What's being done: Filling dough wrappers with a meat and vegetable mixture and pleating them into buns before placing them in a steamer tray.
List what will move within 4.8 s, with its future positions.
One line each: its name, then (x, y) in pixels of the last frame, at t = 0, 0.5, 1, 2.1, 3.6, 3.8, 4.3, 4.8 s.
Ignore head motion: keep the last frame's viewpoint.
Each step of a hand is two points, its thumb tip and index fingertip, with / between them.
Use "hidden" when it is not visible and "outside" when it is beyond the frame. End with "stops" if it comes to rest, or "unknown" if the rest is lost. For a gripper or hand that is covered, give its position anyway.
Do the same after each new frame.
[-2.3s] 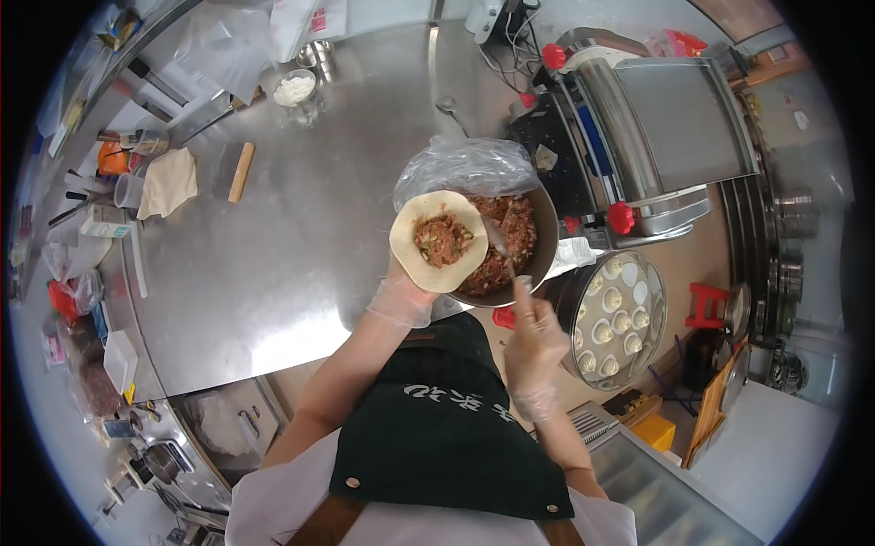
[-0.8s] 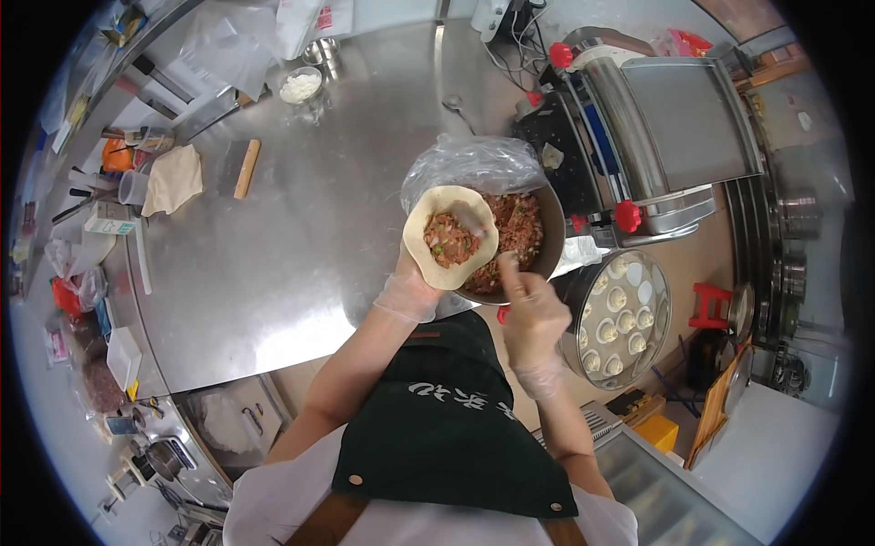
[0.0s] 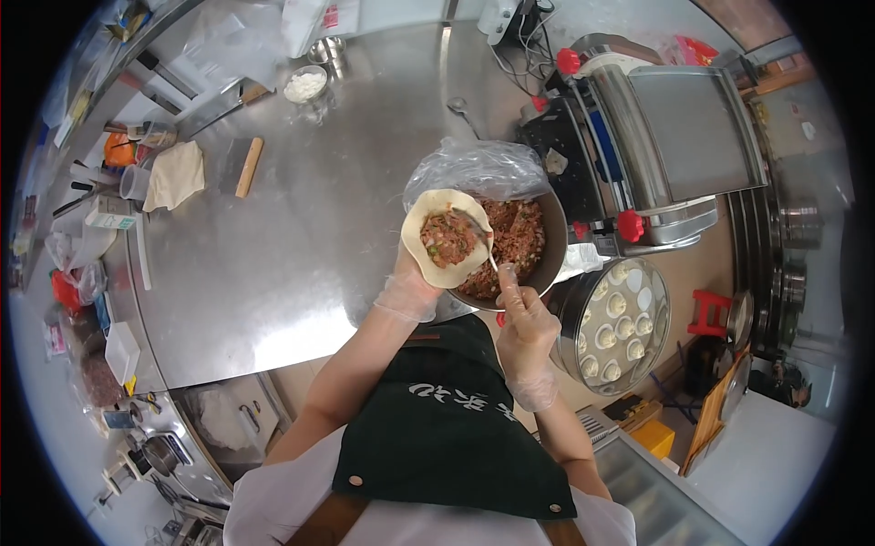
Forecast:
meat-filled dough wrapper / pleated bun: (447, 238) (441, 234) (417, 229) (430, 229) (435, 258) (435, 265) (432, 271) (431, 273)
metal filling spoon: (485, 243) (467, 264) (514, 250) (450, 249) (526, 286) stops
left hand: (434, 202)/(459, 203) (425, 196)/(455, 196) (421, 201)/(436, 201) (446, 217)/(438, 189) (431, 233)/(456, 215) (411, 245)/(448, 217) (408, 245)/(453, 216) (414, 254)/(457, 217)
right hand: (510, 311)/(496, 269) (507, 312)/(495, 278) (536, 291)/(527, 260) (486, 303)/(472, 268) (481, 290)/(487, 285) (477, 296)/(486, 289) (485, 298)/(487, 284) (485, 301)/(487, 278)

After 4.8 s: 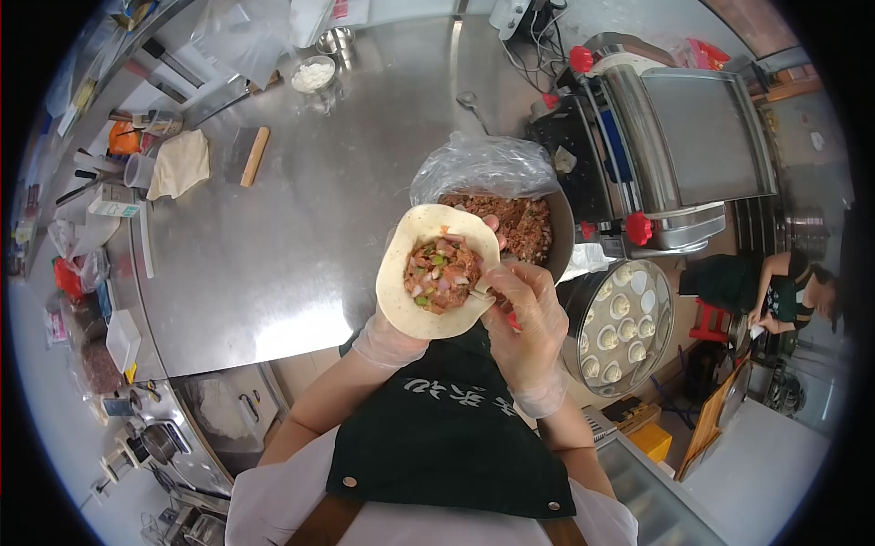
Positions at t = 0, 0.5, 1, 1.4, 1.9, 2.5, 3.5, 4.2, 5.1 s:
meat-filled dough wrapper / pleated bun: (437, 270) (444, 276) (446, 284) (447, 285) (452, 284) (455, 281) (439, 269) (447, 267) (457, 272)
left hand: (421, 250)/(466, 213) (424, 249)/(478, 223) (456, 279)/(465, 262) (465, 293)/(475, 260) (467, 294)/(476, 265) (466, 293)/(476, 259) (422, 237)/(455, 230) (458, 273)/(463, 239) (462, 271)/(481, 244)
right hand: (491, 300)/(494, 277) (492, 302)/(495, 276) (478, 309)/(480, 282) (480, 307)/(484, 284) (477, 309)/(485, 282) (476, 301)/(483, 281) (473, 295)/(475, 281) (470, 291)/(483, 265) (468, 295)/(476, 275)

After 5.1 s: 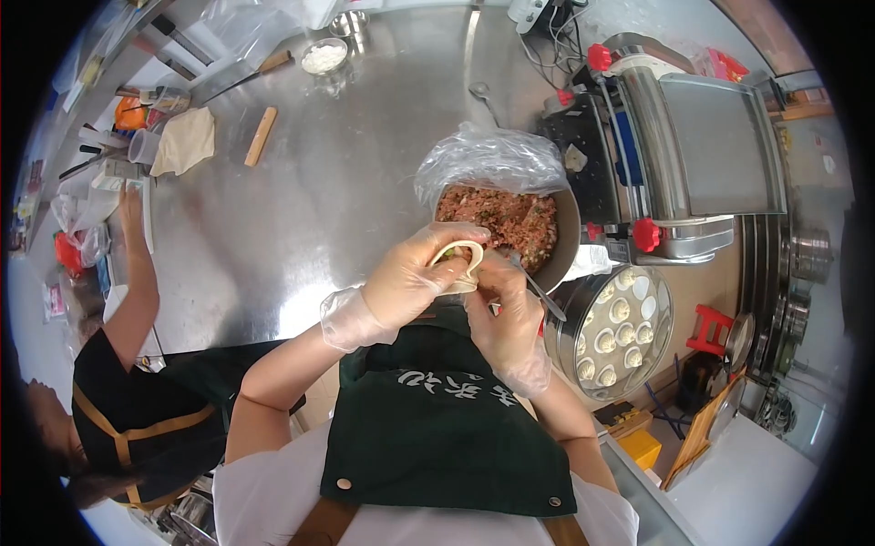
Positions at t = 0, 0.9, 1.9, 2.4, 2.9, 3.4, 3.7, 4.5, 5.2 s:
meat-filled dough wrapper / pleated bun: (457, 265) (453, 260) (466, 265) (478, 255) (476, 252) (459, 259) (471, 268) (489, 322) (519, 343)
left hand: (462, 264)/(482, 237) (458, 265)/(468, 220) (469, 271)/(488, 233) (474, 266)/(483, 228) (472, 266)/(481, 230) (412, 225)/(474, 210) (432, 216)/(492, 235) (492, 232)/(545, 296) (533, 271)/(562, 311)
right hand: (466, 289)/(476, 269) (466, 285)/(473, 266) (469, 285)/(484, 267) (479, 270)/(487, 258) (476, 272)/(486, 261) (481, 286)/(493, 266) (485, 290)/(500, 275) (506, 335)/(503, 317) (537, 349)/(547, 338)

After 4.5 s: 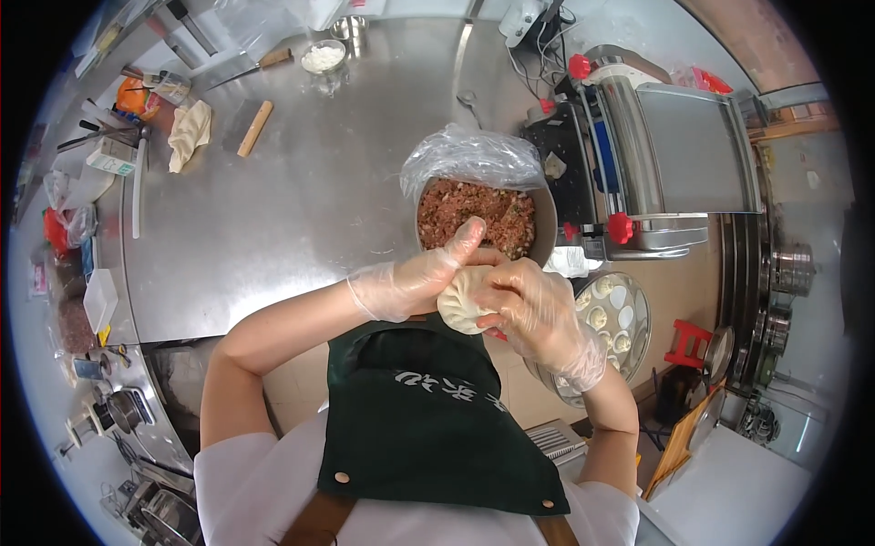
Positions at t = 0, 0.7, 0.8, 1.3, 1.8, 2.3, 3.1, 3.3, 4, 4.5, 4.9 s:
meat-filled dough wrapper / pleated bun: (466, 299) (492, 317) (494, 316) (424, 327) (362, 285) (359, 277) (366, 278) (378, 276) (372, 273) (372, 269) (374, 278)
left hand: (471, 209)/(521, 280) (509, 244)/(538, 295) (509, 241)/(540, 295) (404, 300)/(450, 309) (307, 274)/(330, 245) (331, 283)/(345, 249) (343, 288)/(349, 256) (360, 283)/(362, 253) (369, 275)/(364, 252) (352, 284)/(354, 251) (352, 291)/(359, 258)
right hand: (483, 315)/(480, 289) (513, 330)/(523, 313) (514, 333)/(518, 319) (428, 346)/(428, 339) (345, 311)/(355, 267) (370, 294)/(387, 256) (390, 283)/(392, 251) (395, 284)/(401, 247) (374, 270)/(380, 243) (393, 276)/(383, 249) (388, 283)/(392, 250)

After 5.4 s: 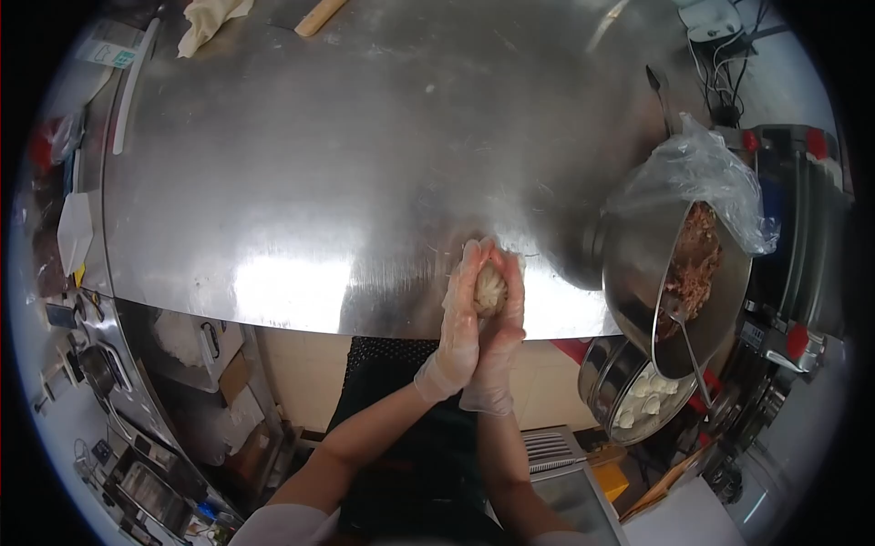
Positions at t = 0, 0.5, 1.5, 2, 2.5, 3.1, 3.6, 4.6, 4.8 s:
meat-filled dough wrapper / pleated bun: (488, 288) (495, 289) (608, 402) (674, 408) (684, 365) stops
round white paper liner: hidden hidden (687, 341) (687, 341) (687, 341) (688, 340) (700, 357) (719, 316) hidden
left hand: (459, 321)/(468, 246) (463, 310)/(472, 240) (600, 407)/(600, 364) (682, 401)/(673, 385) (699, 353)/(684, 346) (679, 331)/(685, 325) (691, 349)/(683, 343) (654, 357)/(664, 354) (655, 368)/(663, 363)
right hand: (529, 328)/(514, 256) (535, 334)/(516, 257) (606, 430)/(602, 379) (672, 426)/(668, 401) (685, 383)/(681, 364) (664, 347)/(660, 354) (683, 369)/(687, 365) (691, 329)/(704, 317) (670, 364)/(679, 360)

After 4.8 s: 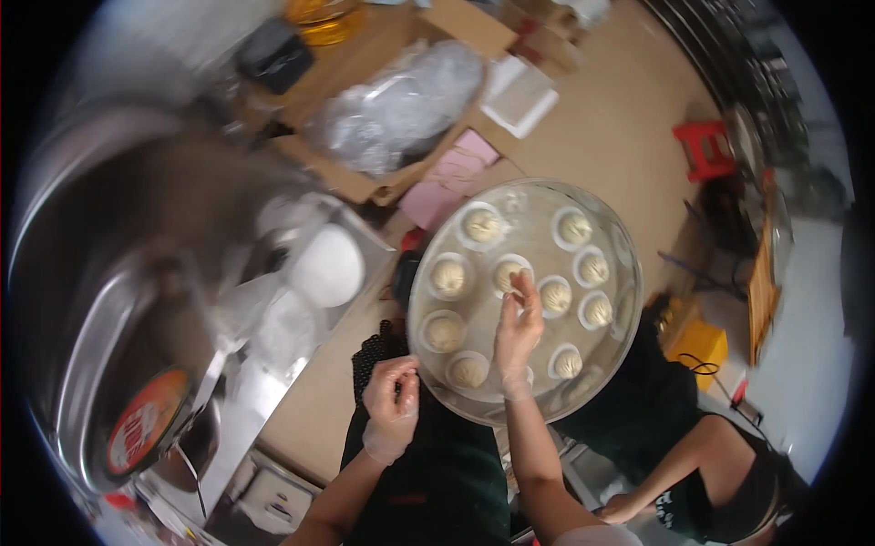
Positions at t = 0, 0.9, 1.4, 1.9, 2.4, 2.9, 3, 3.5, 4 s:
meat-filled dough wrapper / pleated bun: (574, 228) (572, 232) (573, 234) (549, 226) (556, 223) stops
round white paper liner: (570, 228) (560, 220) (553, 223) (547, 223) (555, 223) stops
left hand: (411, 377)/(411, 365) (552, 223)/(549, 210) (539, 223)/(534, 210) (518, 220)/(522, 201) (525, 249)/(538, 216) (576, 254)/(585, 239) (576, 254)/(583, 241) (568, 234)/(575, 218) (555, 254)/(576, 226)
right hand: (507, 298)/(520, 274) (557, 248)/(579, 226) (560, 244)/(581, 227) (541, 252)/(569, 221) (583, 280)/(618, 264) (574, 277)/(600, 266) (576, 276)/(601, 267) (576, 268)/(605, 251) (590, 319)/(619, 307)

